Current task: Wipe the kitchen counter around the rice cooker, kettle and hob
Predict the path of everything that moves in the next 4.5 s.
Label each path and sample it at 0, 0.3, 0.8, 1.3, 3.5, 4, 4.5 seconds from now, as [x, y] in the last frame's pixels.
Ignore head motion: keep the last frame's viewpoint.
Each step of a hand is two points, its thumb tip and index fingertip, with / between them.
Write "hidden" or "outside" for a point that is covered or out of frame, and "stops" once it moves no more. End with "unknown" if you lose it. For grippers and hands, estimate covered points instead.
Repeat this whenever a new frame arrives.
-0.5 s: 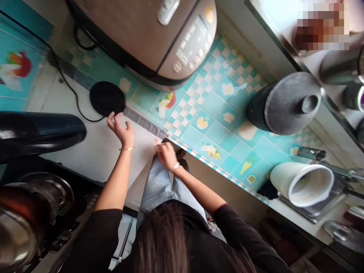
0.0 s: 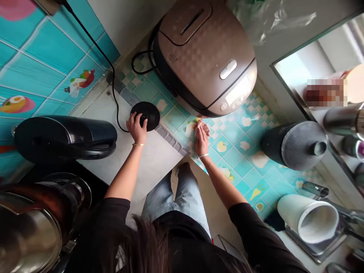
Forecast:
pink cleaning cloth: [203, 128] [182, 109] [145, 83] [139, 75] [142, 56] [146, 67] [147, 66]
round black kettle base: [145, 116] [142, 122] [140, 138] [138, 140] [138, 127] stops
black rice cooker power cord: [134, 65] [134, 65] [134, 65] [134, 65] [151, 55] [148, 59] [159, 87]
left hand: [146, 120]/[142, 114] [146, 123]/[144, 121] [144, 142]/[144, 138] [144, 145]/[144, 140] [149, 69]/[152, 58] [152, 80]/[154, 69] [152, 75]/[156, 71]
right hand: [199, 138]/[197, 127] [181, 115]/[176, 103] [150, 98]/[140, 86] [140, 84]/[137, 73] [149, 75]/[143, 66] [154, 86]/[154, 81] [163, 104]/[159, 101]

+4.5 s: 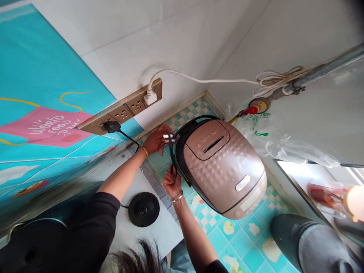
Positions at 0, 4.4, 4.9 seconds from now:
pink cleaning cloth: [164, 133] [158, 155] [180, 119]
black rice cooker power cord: [172, 161] [197, 204] [192, 201]
left hand: [167, 142]/[171, 137] [161, 166]/[168, 162] [187, 123]/[188, 115]
right hand: [171, 170]/[170, 170] [179, 194]/[179, 186] [181, 195]/[180, 187]

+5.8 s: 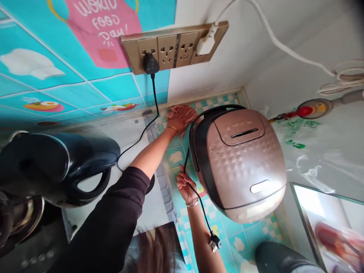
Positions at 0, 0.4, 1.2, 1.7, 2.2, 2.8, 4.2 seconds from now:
pink cleaning cloth: [180, 115] [160, 149] [164, 126] [163, 130] [162, 146] [171, 127] [169, 171]
black rice cooker power cord: [197, 194] [195, 193] [190, 193] [190, 189] [192, 191] [193, 193] [191, 198]
left hand: [190, 121]/[193, 113] [173, 162]/[176, 148] [175, 131]/[176, 121] [170, 136]/[174, 123] [171, 148]/[167, 133] [184, 130]/[189, 122] [180, 179]/[182, 174]
right hand: [183, 180]/[184, 176] [193, 187]/[190, 188] [200, 226]/[204, 215] [200, 221]/[203, 209] [202, 223]/[205, 210] [208, 243]/[205, 210] [195, 246]/[197, 212]

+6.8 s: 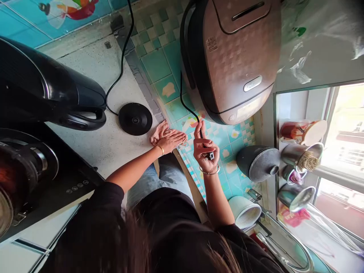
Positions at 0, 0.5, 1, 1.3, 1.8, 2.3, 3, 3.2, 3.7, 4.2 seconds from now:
pink cleaning cloth: [165, 135] [163, 109] [167, 105] [172, 128] [151, 149] [118, 147] [135, 82] [124, 65] [136, 109] [133, 147]
round black kettle base: [135, 119] [135, 119] [135, 119] [135, 119] [135, 119] [134, 119] [175, 118] [174, 116] [173, 113] [158, 97]
black rice cooker power cord: [195, 115] [198, 116] [200, 116] [194, 113] [184, 108] [174, 94] stops
left hand: [177, 142]/[185, 137] [177, 114]/[176, 100] [173, 113]/[172, 100] [176, 129]/[177, 117] [158, 151]/[156, 140] [128, 145]/[118, 132] [141, 71]/[138, 57] [129, 57]/[125, 40] [144, 103]/[139, 92] [139, 144]/[137, 134]
right hand: [205, 145]/[208, 121] [207, 144]/[209, 121] [206, 140]/[206, 120] [202, 139]/[200, 120] [195, 136]/[195, 126] [133, 123]/[133, 118] [177, 120]/[178, 119] [176, 120]/[178, 120] [175, 116]/[176, 115] [165, 100]/[163, 96]

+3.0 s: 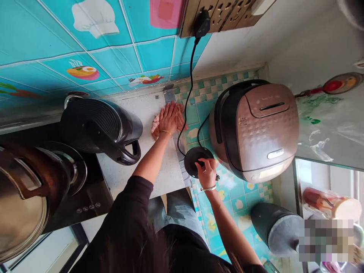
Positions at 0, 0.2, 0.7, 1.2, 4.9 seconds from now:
pink cleaning cloth: [168, 121] [164, 108] [162, 141] [148, 174] [130, 171]
round black kettle base: [198, 162] [198, 161] [198, 156] [189, 138] [194, 134]
black electric kettle: [102, 127] [102, 127] [102, 127] [102, 127] [81, 145]
left hand: [175, 114]/[176, 104] [169, 104]/[169, 93] [170, 138]/[168, 128] [155, 172]/[155, 162] [97, 185]/[98, 193]
right hand: [198, 161]/[198, 160] [197, 161]/[198, 160] [196, 156]/[196, 154] [189, 139]/[188, 136] [121, 182]/[115, 176]

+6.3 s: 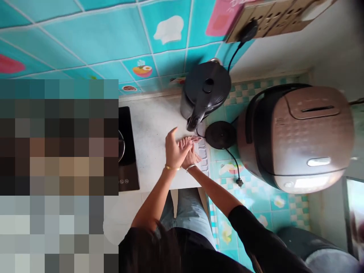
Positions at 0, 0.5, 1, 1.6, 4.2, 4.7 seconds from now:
pink cleaning cloth: [189, 143] [145, 113] [154, 163] [189, 168] [98, 185] [79, 187]
left hand: [190, 140]/[180, 128] [159, 196]/[155, 187] [158, 215]/[156, 205] [153, 226]/[155, 220] [20, 234]/[22, 227] [25, 236]/[31, 229]
right hand: [177, 152]/[180, 141] [136, 117]/[144, 122] [145, 167]/[147, 162] [181, 173]/[185, 162] [92, 177]/[99, 177] [76, 190]/[79, 180]

